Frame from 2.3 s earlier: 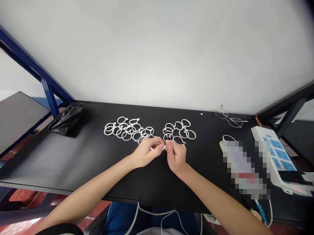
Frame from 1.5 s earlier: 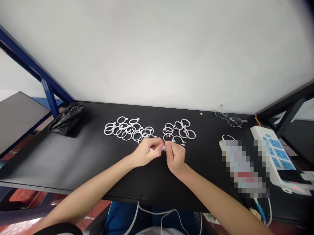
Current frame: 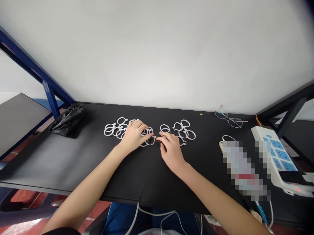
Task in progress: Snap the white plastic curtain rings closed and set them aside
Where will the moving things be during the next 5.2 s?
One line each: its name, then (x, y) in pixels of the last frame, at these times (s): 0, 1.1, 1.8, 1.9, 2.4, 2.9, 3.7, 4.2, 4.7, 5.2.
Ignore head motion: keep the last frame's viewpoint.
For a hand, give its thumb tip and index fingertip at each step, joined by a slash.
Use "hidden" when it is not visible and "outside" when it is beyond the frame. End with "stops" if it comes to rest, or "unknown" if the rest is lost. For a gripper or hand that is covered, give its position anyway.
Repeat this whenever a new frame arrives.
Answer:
white plastic curtain ring: hidden hidden (160, 139) (159, 140) (159, 140) (159, 140) (155, 138) (155, 137) (154, 137) (157, 136)
left hand: (152, 133)/(148, 130) (152, 134)/(148, 131) (158, 138)/(159, 134) (161, 144)/(164, 134) (161, 144)/(165, 140) (160, 139)/(163, 137) (156, 132)/(159, 133) (156, 131)/(159, 133) (153, 130)/(158, 130) (155, 138)/(154, 139)
right hand: (165, 143)/(155, 140) (167, 145)/(154, 142) (167, 142)/(158, 144) (164, 146)/(156, 148) (161, 149)/(154, 152) (165, 145)/(159, 148) (157, 146)/(155, 147) (155, 144)/(159, 138) (157, 144)/(158, 134) (156, 145)/(159, 138)

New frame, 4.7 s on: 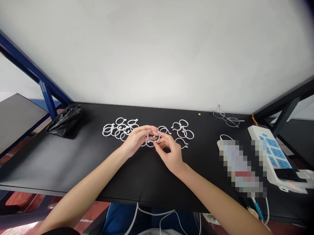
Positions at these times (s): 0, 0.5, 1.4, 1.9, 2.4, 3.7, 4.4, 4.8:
white plastic curtain ring: (154, 136) (156, 135) (151, 139) (149, 139) (149, 139) (147, 136) hidden hidden
white plastic curtain ring: (164, 132) (164, 132) (164, 132) (164, 132) (164, 132) (163, 134) (162, 137) (162, 140)
white plastic curtain ring: (162, 130) (162, 130) (162, 130) (162, 130) (162, 130) (162, 132) (161, 135) (161, 138)
left hand: (152, 130)/(157, 129) (154, 138)/(154, 138) (161, 142)/(158, 138) (159, 142)/(156, 137) (159, 141)/(155, 139) (152, 135)/(151, 136) (152, 135)/(149, 133) (152, 135)/(149, 132)
right hand: (157, 143)/(157, 134) (155, 144)/(159, 137) (156, 144)/(154, 148) (156, 144)/(154, 145) (155, 146)/(155, 151) (164, 140)/(157, 140) (163, 139)/(160, 143) (165, 138)/(161, 143)

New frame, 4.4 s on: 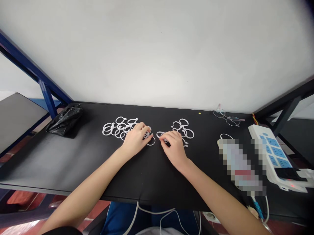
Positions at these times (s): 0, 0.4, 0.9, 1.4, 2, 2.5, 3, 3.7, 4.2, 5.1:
white plastic curtain ring: (162, 136) (162, 140) (159, 148) (159, 142) (161, 142) (161, 142) (158, 145) (159, 144) (167, 139) (163, 151)
white plastic curtain ring: (161, 134) (161, 138) (159, 140) (158, 140) (158, 139) (155, 140) (156, 137) (155, 137) (167, 138) (158, 141)
left hand: (152, 134)/(149, 133) (152, 134)/(149, 131) (157, 142)/(161, 134) (161, 146)/(162, 134) (160, 145)/(162, 135) (154, 143)/(157, 134) (154, 141)/(157, 132) (151, 132)/(155, 131) (148, 126)/(150, 129) (160, 155)/(161, 148)
right hand: (163, 138)/(160, 142) (165, 137)/(161, 142) (164, 139)/(159, 140) (163, 138)/(162, 138) (163, 138)/(161, 137) (164, 137)/(162, 137) (157, 141)/(155, 144) (162, 138)/(155, 136) (170, 134)/(162, 133) (156, 142)/(153, 137)

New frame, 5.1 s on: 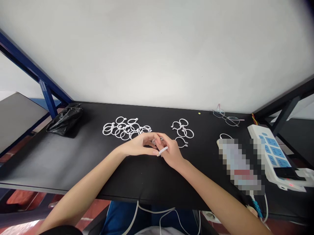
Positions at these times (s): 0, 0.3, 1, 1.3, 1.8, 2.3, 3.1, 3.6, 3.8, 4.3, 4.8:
white plastic curtain ring: (162, 151) (169, 153) (177, 146) (169, 152) (159, 144) (149, 138) (149, 141) (150, 141) (150, 141) (147, 134) hidden
white plastic curtain ring: (158, 140) (163, 135) (176, 130) (174, 132) stops
left hand: (159, 154)/(161, 148) (156, 133)/(158, 130) (149, 124)/(148, 125) (158, 143)/(157, 137) (160, 143)/(151, 145) (153, 133)/(141, 135) (151, 132)/(151, 144) (151, 132)/(150, 145) (151, 132)/(149, 145) (153, 133)/(148, 136) (153, 133)/(148, 132)
right hand: (156, 142)/(153, 137) (161, 136)/(160, 135) (174, 129)/(178, 123) (163, 135)/(163, 133) (159, 139)/(162, 134) (156, 143)/(153, 141) (154, 148)/(149, 149) (153, 148)/(150, 153) (153, 148)/(150, 152) (158, 142)/(155, 141) (165, 135)/(162, 135)

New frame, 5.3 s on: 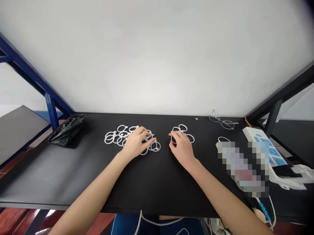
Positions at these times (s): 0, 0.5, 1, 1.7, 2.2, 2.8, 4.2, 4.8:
white plastic curtain ring: (176, 138) (173, 139) (167, 140) (152, 141) (154, 142) (153, 148) stops
left hand: (155, 138)/(149, 136) (154, 137)/(151, 136) (157, 140)/(157, 138) (154, 131)/(149, 145) (155, 134)/(158, 141) (152, 147)/(154, 146) (149, 144)/(154, 152) (159, 155)/(156, 149)
right hand: (174, 140)/(168, 136) (174, 143)/(166, 138) (168, 142)/(163, 141) (159, 148)/(157, 138) (161, 147)/(158, 146) (158, 152)/(159, 159) (157, 157)/(161, 165) (159, 154)/(160, 161)

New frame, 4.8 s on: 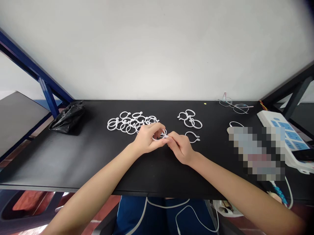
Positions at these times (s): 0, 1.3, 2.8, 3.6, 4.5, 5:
white plastic curtain ring: (159, 134) (151, 123) hidden hidden hidden hidden
white plastic curtain ring: (191, 137) hidden (167, 126) (162, 130) stops
left hand: (168, 139)/(164, 134) (161, 121)/(157, 122) (165, 119)/(170, 121) (171, 133)/(167, 128) (172, 133)/(168, 131) (171, 131)/(168, 131)
right hand: (167, 139)/(169, 146) (172, 133)/(172, 127) (170, 133)/(171, 128) (170, 136)/(170, 134) (172, 135)/(174, 144) (171, 134)/(176, 145)

